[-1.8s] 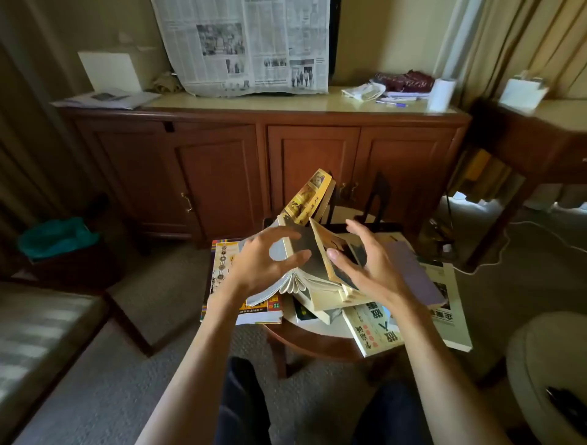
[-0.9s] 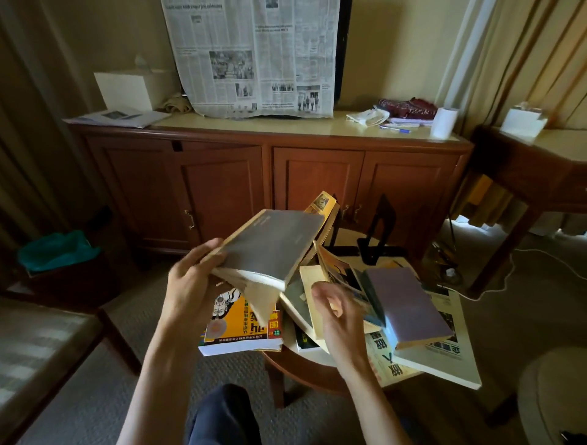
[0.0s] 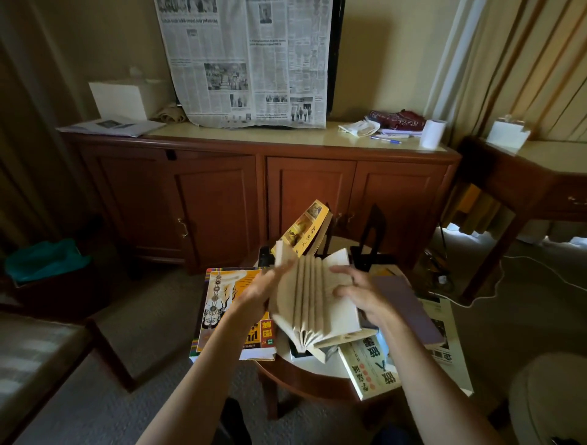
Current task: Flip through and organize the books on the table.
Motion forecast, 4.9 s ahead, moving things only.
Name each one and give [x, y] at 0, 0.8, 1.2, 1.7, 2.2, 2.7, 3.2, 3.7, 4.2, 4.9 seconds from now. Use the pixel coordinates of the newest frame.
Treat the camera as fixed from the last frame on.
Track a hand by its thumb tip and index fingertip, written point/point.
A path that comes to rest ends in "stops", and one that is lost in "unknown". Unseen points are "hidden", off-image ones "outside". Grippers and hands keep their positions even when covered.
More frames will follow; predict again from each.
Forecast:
gray paperback book: [314, 298] [274, 296] [269, 303] [266, 298] [272, 299] [271, 300] [272, 302] [269, 298] [269, 298] [273, 299]
left hand: [292, 260]/[295, 271] [228, 301]/[225, 279] [238, 309]/[233, 288] [239, 308]/[231, 290] [239, 308]/[232, 288] [239, 311]/[233, 291] [238, 309]/[234, 289] [238, 309]/[234, 289] [239, 308]/[234, 289] [252, 327]/[229, 288]
right hand: [335, 294]/[328, 270] [272, 311]/[274, 295] [271, 342]/[269, 293] [276, 320]/[270, 310] [310, 329]/[290, 296] [270, 280]/[281, 257] [276, 327]/[285, 294] [272, 342]/[274, 322] [289, 313]/[274, 292] [308, 329]/[292, 298]

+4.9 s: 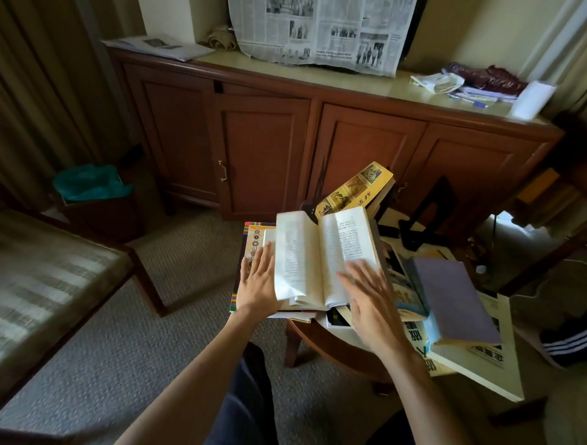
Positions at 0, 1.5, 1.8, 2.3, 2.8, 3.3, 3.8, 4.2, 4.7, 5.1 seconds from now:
left hand: [292, 287]/[273, 243] [282, 267]/[276, 245] stops
right hand: [353, 300]/[342, 267] [335, 297]/[350, 266] [324, 238]/[337, 218] [303, 300]/[314, 275] [328, 288]/[312, 272] [364, 288]/[356, 247] [321, 249]/[338, 227] [316, 253]/[328, 228] [314, 301]/[315, 258] [350, 275]/[349, 258]

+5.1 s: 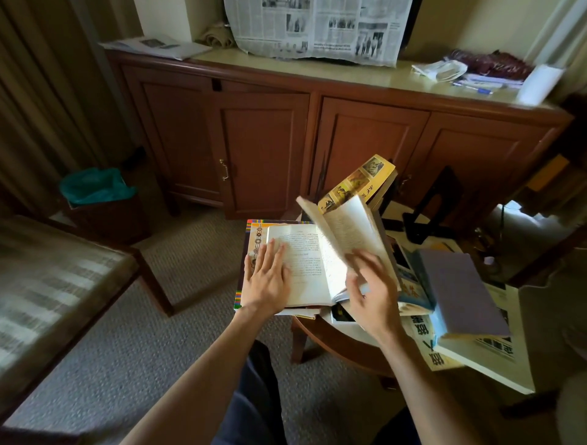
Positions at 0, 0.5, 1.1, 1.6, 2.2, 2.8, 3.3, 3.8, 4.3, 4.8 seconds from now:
gray paperback book: [324, 260] [326, 261] [327, 266] [334, 269] [353, 265] [362, 246] [373, 255] [374, 270] [375, 288] [363, 250]
left hand: [285, 264]/[281, 241] [287, 265]/[281, 241] [289, 266]/[284, 241] [298, 263]/[274, 239] [327, 231]/[334, 247] [357, 255]/[339, 255] [381, 270]/[372, 259] [385, 268]/[387, 264] [375, 256]/[382, 259] [354, 237]/[354, 227]
right hand: [353, 270]/[351, 253] [347, 287]/[351, 259] [339, 233]/[354, 219] [366, 274]/[394, 268] [365, 265]/[376, 255] [387, 261]/[382, 244] [394, 268]/[368, 256] [399, 250]/[377, 248] [401, 226]/[385, 232] [413, 262]/[402, 254]

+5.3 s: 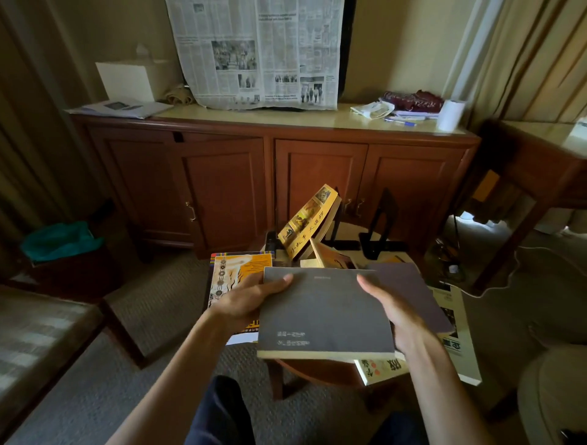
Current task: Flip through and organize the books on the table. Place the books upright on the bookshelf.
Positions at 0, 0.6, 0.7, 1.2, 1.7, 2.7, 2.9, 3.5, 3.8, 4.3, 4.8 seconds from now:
gray paperback book: [325, 312] [312, 312] [313, 323] [309, 263] [369, 165] [375, 271] [374, 269] [368, 268] stops
yellow book with small cover pictures: [309, 221] [309, 221] [309, 221] [309, 221] [309, 221] [313, 198] [305, 194] [305, 166] [303, 163] [326, 133] [308, 151]
left hand: [292, 280]/[295, 284] [277, 289]/[286, 285] [283, 312]/[286, 298] [285, 230]/[285, 231] [348, 135]/[347, 144] [323, 209]/[322, 184] [312, 204]/[316, 186] [303, 167]/[303, 163] [304, 158]/[304, 150] [315, 159]/[311, 149] [295, 160]/[299, 156]
right hand: [356, 278]/[354, 291] [354, 306]/[351, 299] [353, 310]/[351, 303] [324, 283]/[345, 234] [367, 175]/[375, 177] [367, 313]/[354, 260] [357, 292]/[351, 256] [322, 182]/[334, 178] [324, 176]/[334, 165] [344, 160]/[352, 151] [336, 197]/[335, 179]

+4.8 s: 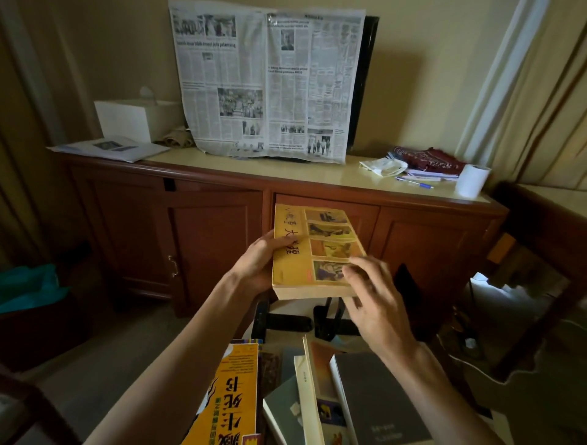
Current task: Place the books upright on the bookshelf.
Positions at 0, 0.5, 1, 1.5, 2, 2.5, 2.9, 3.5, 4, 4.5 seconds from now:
gray paperback book: [378, 399] [378, 399] [378, 399] [378, 399] [378, 399] [378, 399] [400, 399] [347, 302] [304, 270] [286, 286]
yellow book with small cover pictures: [315, 250] [310, 244] [308, 259] [272, 287] [273, 295] [279, 311] [279, 311] [279, 311] [271, 290] [270, 287]
left hand: [296, 238]/[301, 230] [292, 258]/[295, 227] [301, 220]/[300, 225] [278, 254]/[281, 243] [290, 265]/[280, 238] [389, 418]/[384, 380] outside/[385, 397] [381, 353]/[393, 328] [299, 249]/[299, 229] [274, 271]/[276, 253]
right hand: [346, 291]/[347, 270] [329, 254]/[357, 222] [308, 254]/[314, 237] [260, 275]/[267, 261] [290, 297]/[303, 268] outside/[419, 393] outside/[392, 401] [380, 347]/[376, 318] [297, 287]/[305, 287] [285, 312]/[289, 307]

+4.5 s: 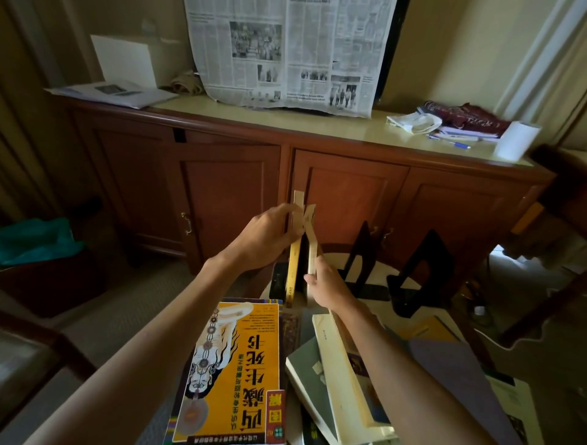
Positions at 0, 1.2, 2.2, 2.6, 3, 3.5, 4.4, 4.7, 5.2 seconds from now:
gray paperback book: [310, 248] [321, 261] stops
picture-cover book with yellowed pages: [353, 381] [363, 372] [375, 386] [354, 368] [332, 365] [331, 366] [331, 363] [329, 360] [333, 370]
left hand: [301, 231]/[303, 211] [342, 367]/[333, 363] [334, 415]/[341, 388] [287, 376]/[295, 349] [275, 374]/[277, 353] [281, 365]/[281, 329] stops
right hand: [308, 274]/[312, 270] [356, 378]/[362, 345] [447, 407]/[426, 400] [414, 402]/[408, 389] [368, 426]/[362, 379] [337, 433]/[346, 395] [349, 422]/[369, 385] [340, 340]/[357, 317] outside/[344, 394]

